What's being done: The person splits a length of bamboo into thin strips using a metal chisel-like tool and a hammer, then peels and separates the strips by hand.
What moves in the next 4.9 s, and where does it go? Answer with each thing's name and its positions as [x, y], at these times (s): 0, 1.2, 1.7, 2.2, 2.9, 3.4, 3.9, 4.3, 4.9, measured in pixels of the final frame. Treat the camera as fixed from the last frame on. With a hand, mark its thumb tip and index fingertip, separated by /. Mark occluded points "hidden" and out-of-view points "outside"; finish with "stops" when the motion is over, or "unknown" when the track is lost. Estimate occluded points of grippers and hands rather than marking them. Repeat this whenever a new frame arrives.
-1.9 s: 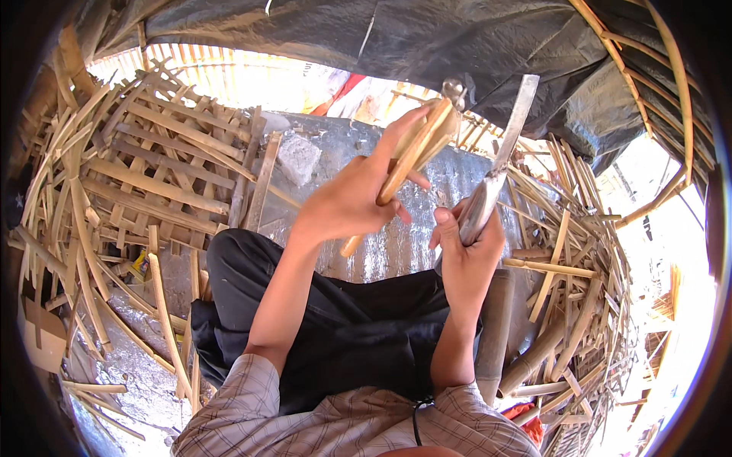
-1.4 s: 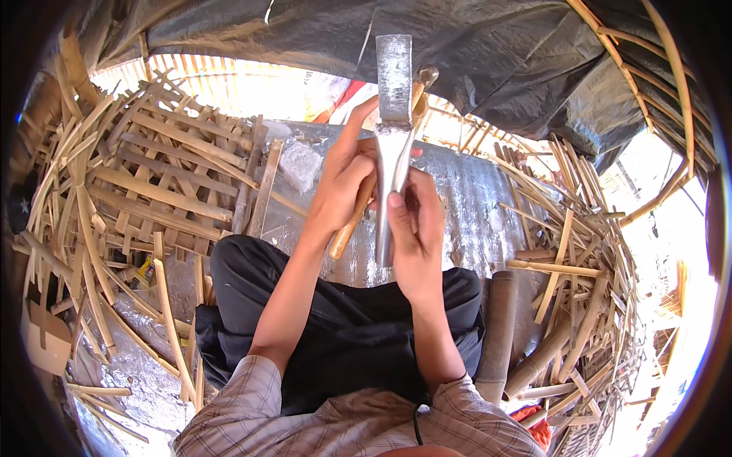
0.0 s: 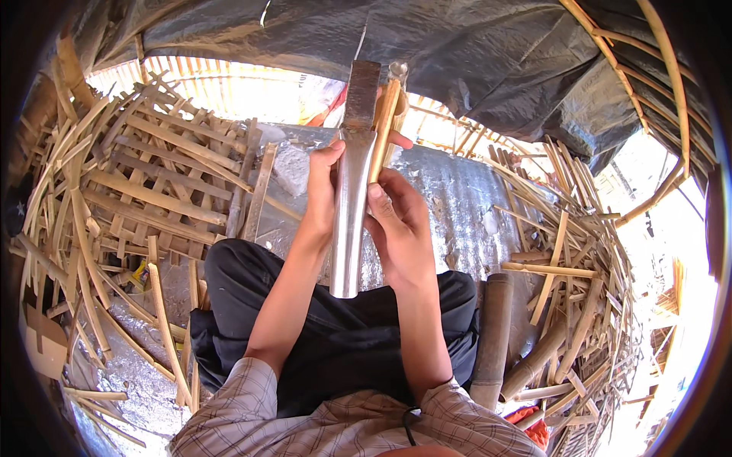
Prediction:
steel chisel-like knife: [356, 166] [350, 170] [322, 231] [377, 216] [435, 218] [454, 216] [470, 235] [486, 249] [480, 245]
wooden-handled hammer: [383, 131] [434, 104] [493, 144] [483, 147] [469, 149] [475, 140] [508, 182] [541, 180] [592, 155]
pale green bamboo tube: [393, 128] [394, 140] [419, 186] [422, 190] [415, 188] [430, 153] [450, 205] [443, 219] [438, 214]
left hand: [338, 138]/[384, 103] [331, 138]/[388, 115] [314, 189]/[347, 186] [385, 224]/[400, 173] [455, 221]/[456, 181] [481, 223]/[473, 224] [500, 226]/[493, 240] [511, 233]/[506, 250] [479, 220]/[490, 261]
right hand: [371, 189]/[366, 173] [399, 147]/[417, 114] [435, 139]/[468, 139] [433, 153]/[458, 137] [425, 148]/[455, 136] [426, 148]/[454, 135] [498, 200]/[500, 202] [546, 221]/[546, 217] [568, 200]/[564, 206]

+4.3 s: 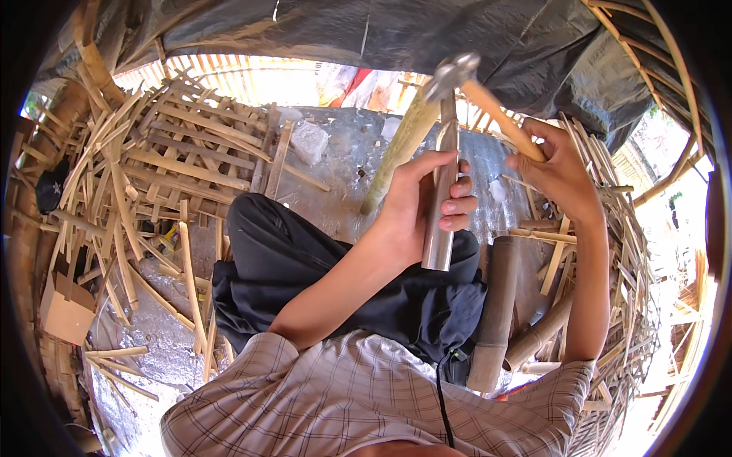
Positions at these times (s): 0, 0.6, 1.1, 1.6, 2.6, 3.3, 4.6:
steel chisel-like knife: [444, 171] [435, 165] [429, 163] [424, 158] [433, 171] [430, 165] [274, 133]
wooden-handled hammer: [501, 118] [547, 90] [504, 116] [541, 78] [549, 76] [529, 82] [483, 193]
pale green bamboo tube: [403, 146] [396, 141] [400, 134] [401, 130] [407, 135] [407, 135] [385, 150]
left hand: [465, 156]/[463, 172] [433, 146]/[444, 178] [429, 141]/[440, 172] [420, 141]/[431, 171] [430, 150]/[441, 178] [428, 147]/[437, 174] [336, 109]/[318, 89]
right hand: [508, 152]/[515, 154] [528, 132]/[531, 142] [518, 147]/[526, 144] [518, 113]/[523, 118] [519, 112]/[527, 124] [512, 122]/[521, 131] [476, 211]/[472, 214]

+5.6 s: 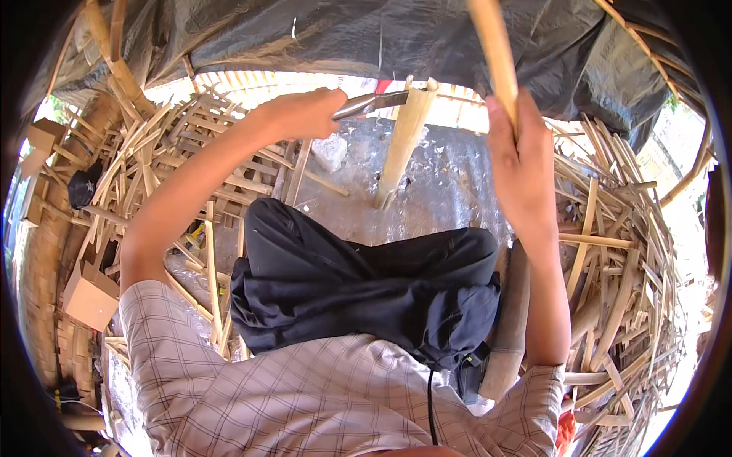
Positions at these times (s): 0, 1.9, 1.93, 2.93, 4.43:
steel chisel-like knife: [357, 106] [376, 134] [377, 131] [378, 151] [361, 141]
wooden-handled hammer: [499, 63] [438, 150] [443, 147] [461, 127] [433, 143]
pale green bamboo tube: [404, 139] [412, 135] [413, 133] [423, 136] [399, 124]
left hand: [329, 122]/[327, 113] [350, 152]/[350, 133] [350, 152]/[350, 133] [354, 159]/[360, 139] [347, 161]/[340, 148]
right hand: [486, 117]/[491, 128] [454, 177]/[466, 185] [456, 179]/[467, 186] [467, 164]/[479, 177] [449, 181]/[457, 188]

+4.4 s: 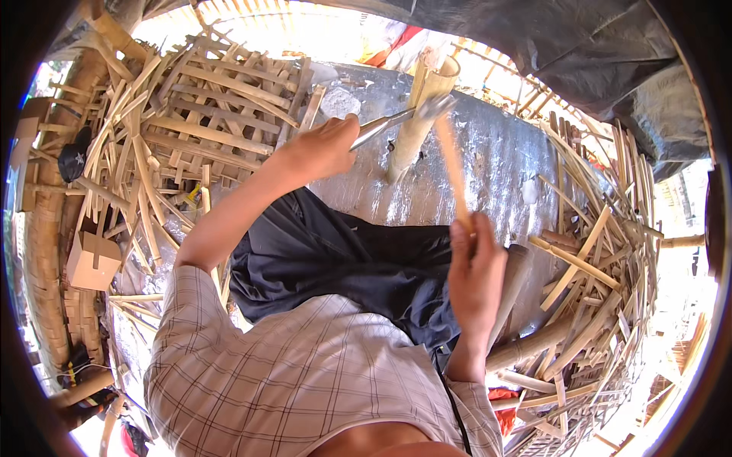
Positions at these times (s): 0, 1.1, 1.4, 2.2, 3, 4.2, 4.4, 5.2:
steel chisel-like knife: [371, 130] [368, 183] [363, 188] [398, 195] [410, 196] [401, 191] stops
wooden-handled hammer: [453, 169] [500, 213] [485, 183] [474, 194] [450, 194] [477, 202] [474, 175] [446, 181]
pale green bamboo tube: [419, 118] [407, 116] [393, 117] [428, 120] [442, 128] [431, 119] stops
left hand: [352, 153]/[345, 137] [369, 196]/[376, 200] [374, 200]/[371, 206] [408, 210]/[407, 212] [420, 214]/[417, 215] [412, 209]/[406, 209] stops
right hand: [459, 224]/[465, 229] [458, 220]/[473, 217] [472, 230]/[477, 242] [463, 237]/[470, 247] [455, 232]/[463, 238] [453, 229]/[461, 231] [464, 223]/[471, 229] [448, 219]/[456, 225]

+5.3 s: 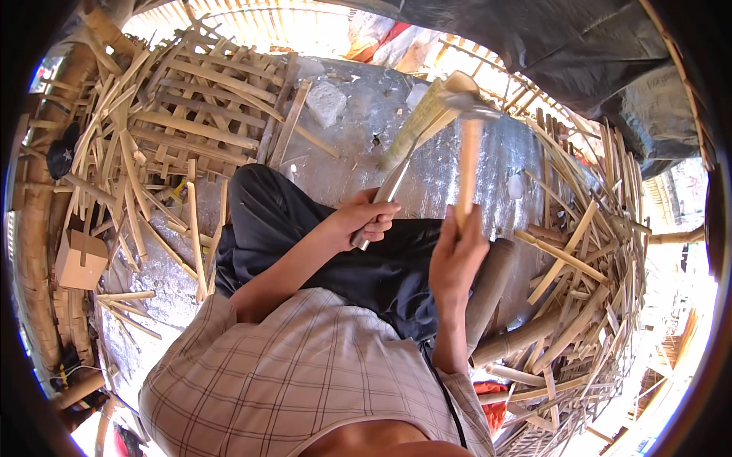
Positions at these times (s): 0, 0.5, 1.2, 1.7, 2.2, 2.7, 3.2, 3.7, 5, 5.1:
steel chisel-like knife: [390, 186] [402, 200] [395, 195] [374, 168] [372, 162] [390, 164] [401, 174] [407, 179] [403, 191] [401, 189]
wooden-handled hammer: [468, 163] [472, 176] [420, 188] [445, 186] [444, 142] [468, 131] [495, 127] [498, 171] [509, 175] [446, 181]
pale green bamboo tube: [426, 120] [435, 139] [439, 122] [386, 92] [375, 84] [404, 86] [429, 100] [442, 109] [447, 122] [446, 119]
left hand: [398, 206]/[393, 206] [409, 219]/[404, 218] [407, 204]/[401, 205] [389, 176]/[385, 177] [389, 177]/[382, 179] [405, 177]/[396, 177] [414, 190]/[406, 185] [415, 201]/[409, 195] [412, 212]/[407, 204] [408, 209]/[403, 201]
right hand: [451, 211]/[458, 217] [448, 213]/[452, 222] [431, 217]/[436, 225] [445, 211]/[452, 222] [445, 180]/[451, 189] [460, 174]/[468, 179] [464, 169]/[471, 177] [459, 184]/[464, 188] [465, 197]/[467, 207] [450, 205]/[454, 212]

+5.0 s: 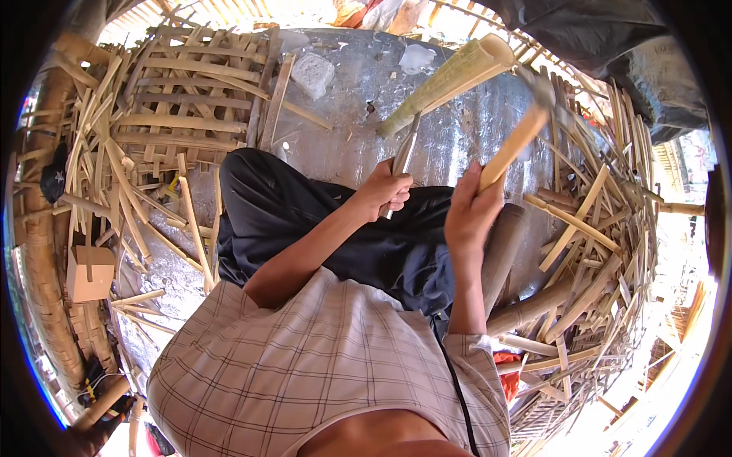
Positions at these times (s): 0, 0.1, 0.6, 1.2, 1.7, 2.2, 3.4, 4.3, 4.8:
steel chisel-like knife: [403, 160] [400, 158] [394, 157] [395, 155] [382, 143] [385, 136] [382, 138] [374, 128] [370, 124]
wooden-handled hammer: [517, 142] [447, 148] [432, 150] [462, 116] [456, 109] [478, 160] [440, 97] [448, 94] [477, 92]
pale green bamboo tube: [445, 83] [444, 81] [445, 80] [444, 82] [417, 57] [421, 54] [424, 55] [406, 45] [405, 43]
left hand: [413, 182]/[407, 174] [409, 179]/[403, 171] [402, 174]/[397, 168] [404, 174]/[398, 167] [394, 160]/[386, 156] [395, 153]/[386, 151] [391, 151]/[381, 152] [382, 142]/[378, 143] [376, 141]/[371, 137]
right hand: [469, 166]/[472, 176] [453, 174]/[458, 182] [434, 180]/[441, 183] [449, 161]/[458, 166] [439, 154]/[449, 155] [445, 157]/[451, 161] [437, 142]/[447, 143] [436, 139]/[447, 138] [455, 127]/[460, 136]

